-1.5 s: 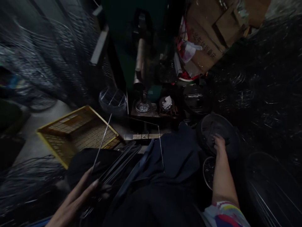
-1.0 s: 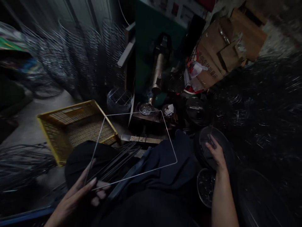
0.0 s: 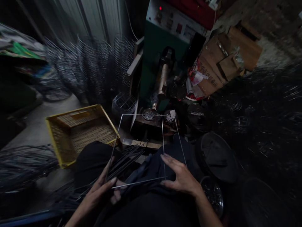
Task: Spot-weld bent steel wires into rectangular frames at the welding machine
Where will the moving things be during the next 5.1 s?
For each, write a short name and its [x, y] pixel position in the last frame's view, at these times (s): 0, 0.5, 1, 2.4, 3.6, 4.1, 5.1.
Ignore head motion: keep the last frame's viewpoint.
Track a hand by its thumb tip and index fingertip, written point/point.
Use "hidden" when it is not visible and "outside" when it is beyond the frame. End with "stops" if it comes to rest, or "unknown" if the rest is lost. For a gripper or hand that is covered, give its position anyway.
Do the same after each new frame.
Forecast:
rectangular steel wire frame: [147, 149] [149, 150] [151, 148] [153, 149] [154, 145] [154, 129] [152, 93]
straight steel wire rod: [164, 146] [161, 146] [165, 143] [156, 148] [158, 144] [157, 130] [155, 93]
left hand: [120, 177]/[112, 160] [123, 178]/[115, 161] [126, 176]/[118, 159] [121, 181]/[115, 161] [122, 176]/[117, 157] [128, 159]/[122, 142] [133, 107]/[131, 98]
right hand: [163, 185]/[162, 156] [159, 180]/[158, 154] [160, 175]/[161, 151] [157, 190]/[153, 159] [157, 185]/[154, 155] [155, 163]/[156, 140] [159, 111]/[161, 103]

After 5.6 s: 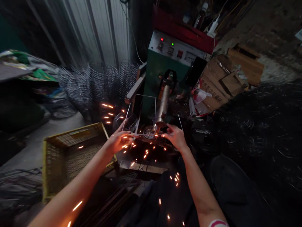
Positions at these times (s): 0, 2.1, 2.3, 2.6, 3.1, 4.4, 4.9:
rectangular steel wire frame: [153, 116] [158, 161] [152, 160] [153, 172] [161, 161] [158, 152] [155, 148]
small bent wire piece: hidden hidden hidden hidden hidden [161, 154] [156, 150]
left hand: [131, 133]/[132, 122] [139, 174]/[138, 176] [133, 180]/[132, 181] [132, 191]/[131, 192] [140, 180]/[138, 184] [142, 168]/[143, 167] [136, 169]/[138, 165]

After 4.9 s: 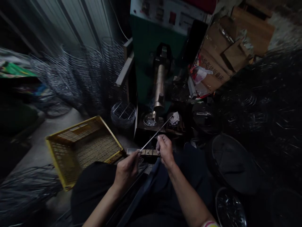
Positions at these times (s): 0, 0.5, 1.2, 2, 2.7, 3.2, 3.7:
rectangular steel wire frame: [156, 134] [155, 130] [151, 126] [157, 123] [141, 143] [50, 154] hidden
small bent wire piece: [158, 137] [157, 131] [156, 124] [160, 121] hidden hidden hidden
left hand: [139, 156]/[141, 152] [138, 152]/[141, 149] [138, 142]/[141, 142] [144, 135]/[146, 137] [131, 153]/[135, 152] [12, 167]/[33, 168] [67, 188]/[68, 192]
right hand: [158, 136]/[157, 140] [157, 132]/[157, 135] [155, 124]/[157, 128] [161, 121]/[161, 126] [146, 167]/[149, 168] [146, 180]/[150, 183] [150, 174]/[152, 177]

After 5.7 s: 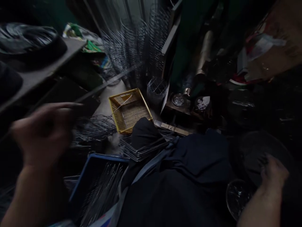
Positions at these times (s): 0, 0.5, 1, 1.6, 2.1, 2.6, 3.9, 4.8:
rectangular steel wire frame: [109, 95] [170, 152] [172, 144] [176, 135] [181, 140] [179, 137] [184, 138] [184, 133]
straight steel wire rod: hidden hidden [238, 134] [197, 135] [181, 136] [198, 137] [186, 137] [185, 132]
left hand: [82, 114]/[92, 112] [140, 150]/[140, 144] unknown
right hand: [268, 151]/[268, 155] [246, 145]/[250, 137] [229, 152]/[234, 137] [189, 167]/[191, 144] [180, 169]/[181, 145] [189, 166]/[193, 145] [179, 174]/[181, 148] [181, 168]/[181, 143]

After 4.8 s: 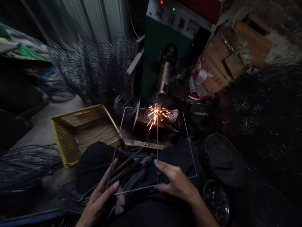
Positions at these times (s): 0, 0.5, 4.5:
rectangular steel wire frame: [156, 148] [155, 108] [159, 127]
straight steel wire rod: [158, 146] [158, 108] hidden
left hand: [124, 181]/[115, 162] [133, 128]/[126, 116] [152, 126]/[146, 128]
right hand: [157, 190]/[154, 159] [157, 134]/[159, 118] [227, 187]/[229, 194]

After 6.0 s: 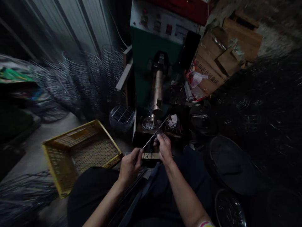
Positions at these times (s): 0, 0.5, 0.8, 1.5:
rectangular steel wire frame: [155, 134] [153, 128] [152, 128] [156, 125]
small bent wire piece: [158, 134] [156, 130] [155, 128] [157, 126]
left hand: [142, 151]/[143, 154] [140, 149]/[141, 151] [139, 147]/[141, 151] [143, 142]/[143, 147]
right hand: [157, 134]/[158, 138] [156, 131]/[156, 134] [155, 130]/[156, 133] [159, 126]/[160, 131]

